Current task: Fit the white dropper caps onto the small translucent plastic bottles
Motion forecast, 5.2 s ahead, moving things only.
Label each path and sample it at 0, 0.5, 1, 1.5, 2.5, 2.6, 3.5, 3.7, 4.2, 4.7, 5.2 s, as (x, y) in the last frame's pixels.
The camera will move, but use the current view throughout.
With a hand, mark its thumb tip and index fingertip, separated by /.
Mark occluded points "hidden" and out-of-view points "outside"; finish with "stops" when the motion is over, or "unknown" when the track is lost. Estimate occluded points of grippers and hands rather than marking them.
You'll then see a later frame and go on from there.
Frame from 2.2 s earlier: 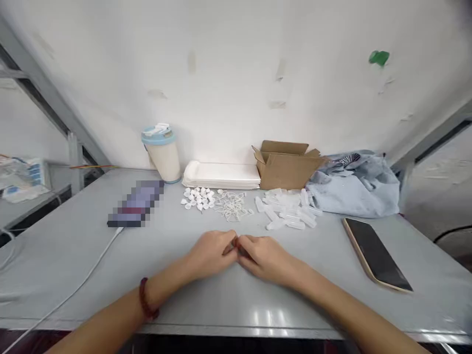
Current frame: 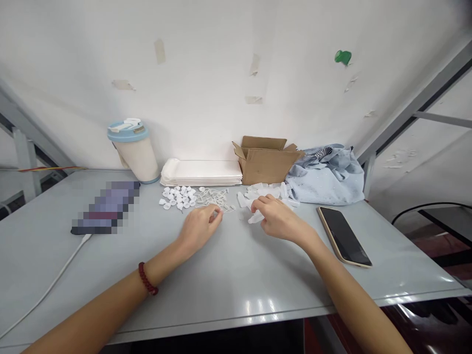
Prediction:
small translucent plastic bottle: (256, 217) (255, 219) (249, 215) (231, 221) (235, 220) (235, 220) (231, 218) (228, 222) (192, 225) (162, 228) (162, 231)
white dropper cap: hidden (209, 196) (211, 191) (220, 211) (226, 213) (227, 213) (232, 201) (231, 204) hidden hidden hidden
left hand: (221, 212)/(221, 216) (208, 192)/(209, 193) (211, 198)/(209, 199) (217, 211)/(220, 212) (220, 219)/(227, 216) (220, 218)/(228, 217) (229, 233)/(235, 211) (229, 232)/(235, 212) (186, 225)/(192, 205) (156, 231)/(169, 220) (160, 242)/(167, 227)
right hand: (270, 219)/(254, 214) (269, 219)/(258, 217) (262, 218)/(255, 217) (235, 227)/(232, 220) (230, 229)/(226, 220) (231, 228)/(227, 215) (231, 225)/(231, 211) (228, 228)/(229, 216) stops

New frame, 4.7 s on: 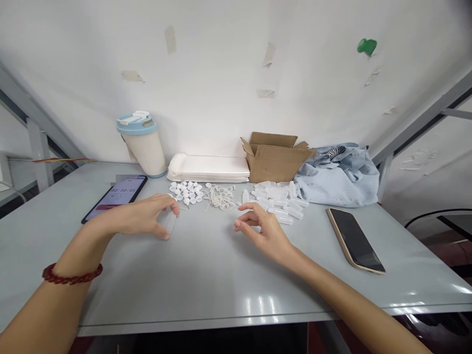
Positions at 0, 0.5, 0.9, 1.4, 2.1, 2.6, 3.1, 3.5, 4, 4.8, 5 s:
small translucent plastic bottle: (246, 197) (246, 197) (246, 197) (246, 197) (245, 196) (242, 196) (247, 201) (239, 209) (237, 211) (237, 228) (239, 225)
white dropper cap: hidden hidden hidden hidden hidden (216, 185) (214, 198) (218, 204) (223, 206) (229, 224) (231, 221)
left hand: (163, 225)/(175, 215) (167, 236)/(173, 222) (169, 235)/(175, 220) (206, 205)/(207, 201) (213, 211)/(224, 200) (211, 199)/(214, 189) (212, 200)/(213, 197) (214, 202)/(215, 200) (219, 207)/(218, 206) (234, 223)/(229, 231) (235, 225)/(233, 228)
right hand: (239, 223)/(239, 213) (239, 224)/(237, 213) (240, 223)/(237, 211) (251, 209)/(246, 207) (253, 211)/(242, 205) (246, 210)/(242, 204) (250, 205)/(252, 201) (244, 216)/(247, 209) (241, 219)/(245, 212) (234, 233)/(230, 225) (236, 229)/(232, 220)

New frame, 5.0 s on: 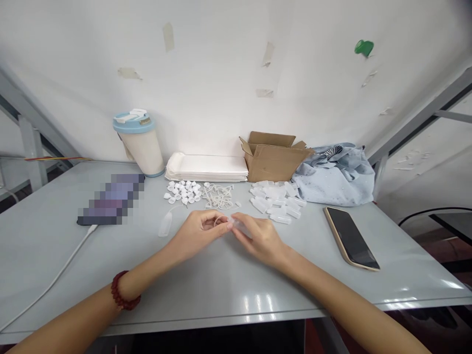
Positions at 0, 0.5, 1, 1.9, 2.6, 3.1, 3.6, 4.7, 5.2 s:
small translucent plastic bottle: (237, 224) (236, 226) (225, 226) (173, 225) stops
small translucent plastic bottle: (259, 206) (259, 206) (259, 206) (259, 206) (259, 206) hidden hidden (246, 206) (234, 211)
white dropper cap: (229, 220) (238, 208) (227, 211) hidden (180, 210) stops
white dropper cap: hidden hidden hidden hidden hidden hidden hidden (213, 190) (228, 203)
left hand: (234, 224)/(231, 227) (235, 237)/(242, 215) (227, 233)/(233, 215) (171, 232)/(178, 215) (183, 198)/(184, 199) (186, 200)/(191, 202) (201, 203)/(206, 204) (209, 208)/(216, 193) (221, 223)/(232, 208)
right hand: (235, 228)/(230, 220) (235, 215)/(235, 216) (229, 225)/(224, 219) (229, 229)/(226, 222) (232, 225)/(230, 219) (242, 210)/(240, 206) (246, 210)/(242, 208) (249, 211)/(245, 203) (239, 219)/(235, 209)

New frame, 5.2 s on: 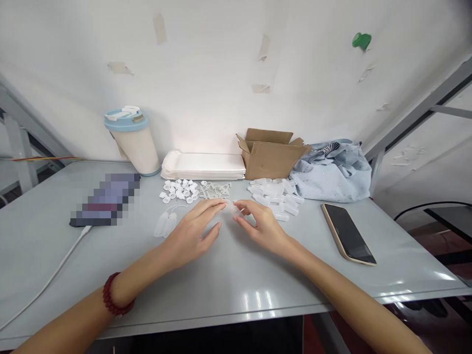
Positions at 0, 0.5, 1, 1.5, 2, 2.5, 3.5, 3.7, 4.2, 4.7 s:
small translucent plastic bottle: (232, 209) (231, 215) (234, 214) (231, 217) (230, 223) (228, 227) (180, 228) (179, 226) (179, 227) hidden
white dropper cap: (225, 202) (226, 205) (230, 207) (226, 201) (231, 207) (231, 210) hidden hidden hidden hidden
left hand: (218, 222)/(229, 206) (219, 225)/(231, 208) (218, 226)/(232, 213) (219, 220)/(228, 210) (226, 231)/(238, 212) (227, 232)/(239, 216) (179, 236)/(184, 221) (178, 234)/(184, 219) (176, 236)/(183, 220) (201, 216)/(201, 207)
right hand: (237, 217)/(233, 207) (233, 224)/(228, 210) (235, 219)/(229, 207) (233, 218)/(229, 209) (233, 216)/(222, 213) (227, 224)/(218, 220) (228, 225)/(225, 220) (228, 225)/(224, 220) (229, 225)/(226, 220) (241, 213)/(233, 204)

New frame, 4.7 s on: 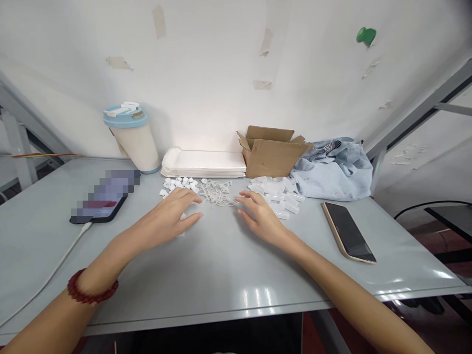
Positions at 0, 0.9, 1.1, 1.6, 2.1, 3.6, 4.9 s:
small translucent plastic bottle: (261, 198) (261, 198) (261, 198) (261, 198) hidden (232, 215) (230, 217)
left hand: (201, 214)/(201, 205) (221, 222)/(228, 214) (223, 222)/(225, 217) (217, 216)/(220, 213) (213, 212)/(215, 214) (219, 218)/(228, 213) (219, 214)/(222, 216)
right hand: (241, 211)/(233, 202) (233, 221)/(225, 210) (230, 229)/(222, 212) (230, 235)/(221, 211) (247, 205)/(241, 198) (234, 222)/(228, 212) (225, 230)/(229, 218)

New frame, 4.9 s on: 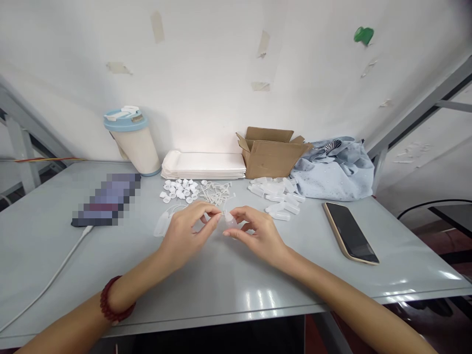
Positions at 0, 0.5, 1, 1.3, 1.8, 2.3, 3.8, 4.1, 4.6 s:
small translucent plastic bottle: (229, 218) (229, 229) (229, 233) (211, 214) (191, 224) (189, 226) hidden hidden hidden
white dropper cap: (223, 211) (229, 214) (215, 211) (209, 209) (199, 207) (198, 208) hidden hidden hidden
white dropper cap: hidden hidden hidden hidden hidden hidden (222, 214) (219, 217) (228, 226)
left hand: (218, 216)/(222, 218) (220, 229)/(233, 217) (235, 244)/(237, 221) (214, 223)/(218, 201) (195, 235)/(197, 213) (188, 236)/(194, 219) (215, 223)/(224, 211) (218, 221)/(227, 216) (224, 222)/(225, 223)
right hand: (224, 231)/(228, 219) (221, 234)/(229, 219) (222, 232)/(227, 220) (223, 234)/(223, 216) (229, 226)/(228, 216) (230, 226)/(228, 217) (226, 236)/(219, 217) (225, 240)/(214, 223) (233, 234)/(222, 230)

